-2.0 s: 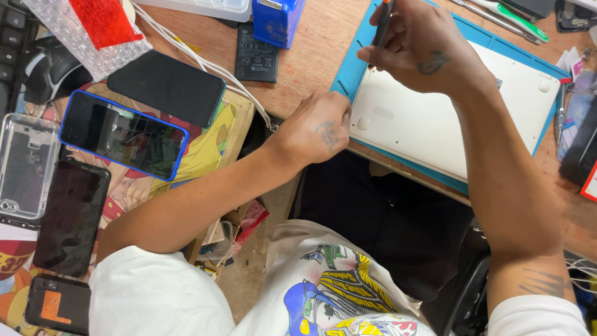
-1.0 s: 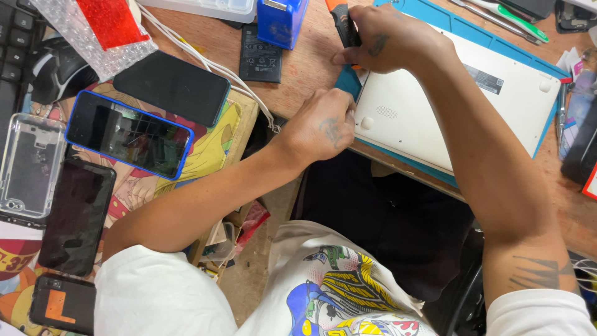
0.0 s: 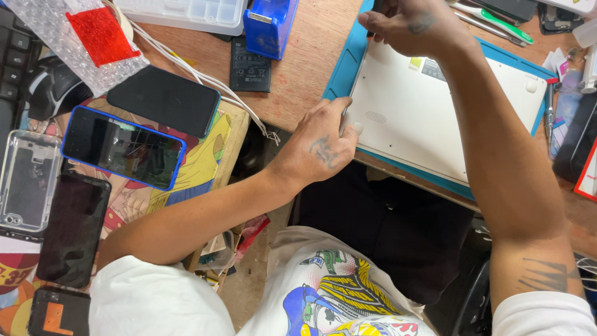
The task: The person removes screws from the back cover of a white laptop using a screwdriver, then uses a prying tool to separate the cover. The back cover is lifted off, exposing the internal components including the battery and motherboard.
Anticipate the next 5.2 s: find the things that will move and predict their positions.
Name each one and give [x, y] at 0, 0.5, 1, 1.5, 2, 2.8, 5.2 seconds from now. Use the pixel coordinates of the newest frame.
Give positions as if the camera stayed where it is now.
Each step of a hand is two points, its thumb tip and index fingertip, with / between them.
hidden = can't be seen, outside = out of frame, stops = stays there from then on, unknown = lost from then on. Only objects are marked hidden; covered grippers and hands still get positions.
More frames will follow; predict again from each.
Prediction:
orange and black prying tool: [380, 9] [374, 7] [352, 6] [367, 10] [399, 5] [384, 5] [482, 18]
right hand: [360, 14]/[369, 22] [359, 16]/[373, 24] [346, 33]/[375, 37] outside/[378, 14] [402, 10]/[401, 4] outside/[389, 1] [520, 18]/[517, 30]

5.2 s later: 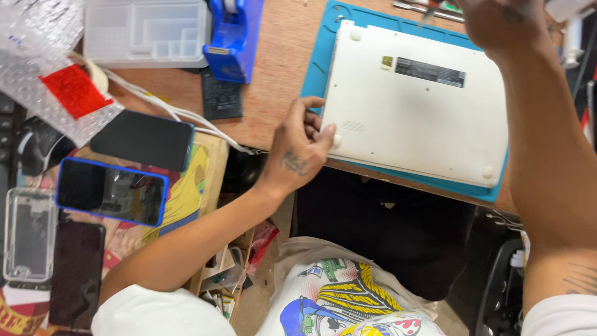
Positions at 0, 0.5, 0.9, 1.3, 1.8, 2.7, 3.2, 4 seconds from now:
white laptop back cover: [417, 105] [429, 111] [430, 114] [430, 115] [447, 115] [485, 98] [341, 91] outside
orange and black prying tool: [435, 5] outside outside [584, 173] [582, 168] [590, 180] [419, 216] [524, 185]
left hand: [333, 127]/[322, 106] [364, 167]/[361, 102] [365, 165]/[366, 109] [369, 164]/[368, 109] [354, 156]/[360, 109] [309, 148]/[328, 91] [363, 179]/[340, 119] outside
right hand: outside/[471, 9] [578, 154]/[579, 148] outside [571, 169]/[556, 162] [543, 165]/[552, 145] [557, 174]/[563, 152] [397, 184]/[408, 180] [484, 173]/[489, 163]

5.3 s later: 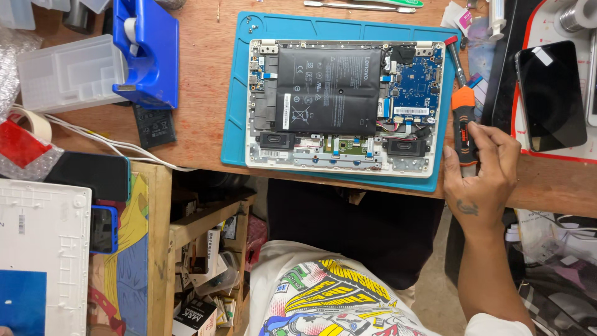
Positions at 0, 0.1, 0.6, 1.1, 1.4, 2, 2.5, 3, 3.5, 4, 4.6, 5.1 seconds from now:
white laptop back cover: [42, 261] [46, 259] [54, 250] stops
orange and black prying tool: [465, 131] [464, 129] [458, 126] [456, 123] [457, 121] [461, 128] [461, 132] [460, 130] [460, 128] [461, 132] [462, 127] [459, 133]
left hand: [93, 227]/[76, 217] [100, 224]/[83, 214] [112, 199]/[90, 189] [352, 96]/[352, 69] [349, 102]/[351, 70] [332, 95]/[329, 66] [360, 106]/[345, 63] [355, 100]/[357, 69] [295, 78]/[295, 71] [322, 95]/[326, 85] [242, 63]/[241, 62] [240, 69]/[238, 62]
right hand: [448, 151]/[470, 131] [447, 152]/[465, 133] [446, 149]/[463, 133] [448, 150]/[467, 134] [445, 147]/[464, 134] [451, 152]/[467, 139] [452, 155]/[467, 144] [456, 153]/[472, 142] [456, 153]/[471, 143] [456, 152]/[472, 144] [459, 153]/[472, 142] [394, 195]/[399, 182]

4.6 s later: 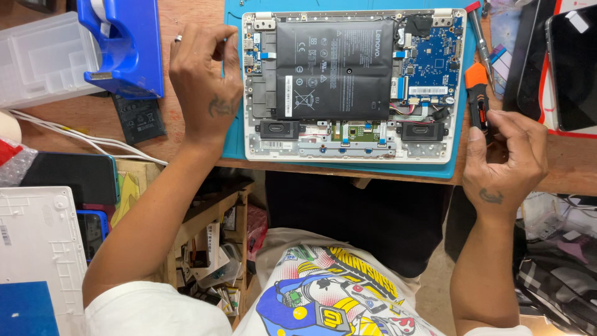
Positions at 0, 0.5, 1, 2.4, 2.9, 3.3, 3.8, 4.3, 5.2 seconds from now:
orange and black prying tool: [479, 103] [477, 109] [477, 109] [477, 109] [483, 109] [534, 191] [463, 196] [449, 191] [450, 189]
left hand: [236, 38]/[235, 37] [233, 46]/[230, 37] [231, 51]/[231, 40] [231, 50]/[228, 38] [233, 50]/[231, 31] [263, 67]/[261, 53] [352, 168]/[348, 162] stops
right hand: [473, 131]/[488, 118] [405, 178]/[411, 165] [378, 188]/[382, 161] [392, 168]/[394, 162] [470, 142]/[497, 128] [476, 174]/[505, 160] [421, 186]/[436, 172] [410, 175]/[423, 170] [409, 175]/[421, 168]

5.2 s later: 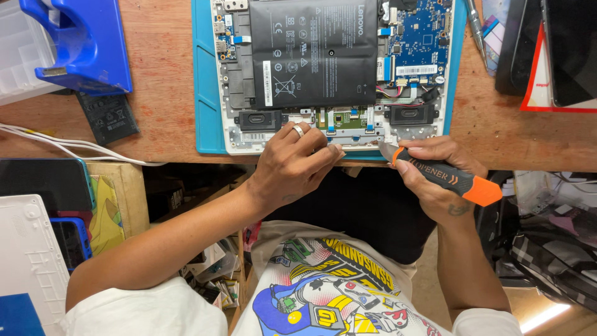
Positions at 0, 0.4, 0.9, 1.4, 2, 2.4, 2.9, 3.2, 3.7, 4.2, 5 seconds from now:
orange and black prying tool: [442, 175] [437, 174] [454, 174] [454, 174] [455, 173] [453, 173] [568, 138] [479, 104] [471, 112] [461, 122] [461, 122]
silver screwdriver with red cap: [475, 22] [475, 22] [475, 22] [475, 22] [475, 22] [475, 22] [475, 22] [475, 22] [474, 1] [503, 5] [362, 128]
left hand: [339, 157]/[336, 152] [340, 153]/[335, 151] [253, 95]/[260, 89] [291, 146]/[283, 134] [292, 143]/[284, 133] [292, 147]/[284, 137] [295, 148]/[290, 136] [297, 145]/[292, 135] [301, 143]/[293, 133] [300, 143]/[288, 136] [298, 141]/[288, 137]
right hand: [400, 161]/[412, 153] [400, 161]/[410, 153] [417, 161]/[432, 154] [421, 160]/[434, 152] [421, 158]/[436, 151] [421, 159]/[434, 150] [516, 134]/[549, 122] [466, 111]/[492, 90] [482, 34]/[490, 18] [490, 50]/[506, 31] [355, 128]/[378, 96]

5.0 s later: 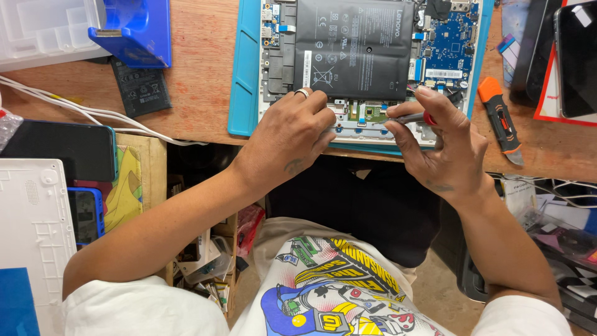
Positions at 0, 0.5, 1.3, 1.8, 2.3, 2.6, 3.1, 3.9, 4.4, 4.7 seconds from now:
silver screwdriver with red cap: [410, 119] [408, 120] [395, 119] [406, 112] [405, 119] [410, 113] [410, 120] [430, 119] [415, 123] [484, 108]
left hand: [331, 133]/[323, 128] [332, 133]/[323, 127] [332, 133]/[323, 127] [332, 125]/[322, 127] [332, 137]/[325, 125] [334, 134]/[324, 124] [335, 132]/[324, 125] [339, 124]/[330, 118] [353, 131]/[349, 125] [255, 28]/[255, 30]
right hand: [390, 124]/[425, 92] [382, 124]/[415, 95] [389, 124]/[393, 101] [397, 119]/[416, 92] [400, 123]/[422, 96] [409, 121]/[432, 92] [404, 124]/[429, 95] [428, 125]/[466, 96] [420, 127]/[459, 102] [474, 113]/[534, 87]

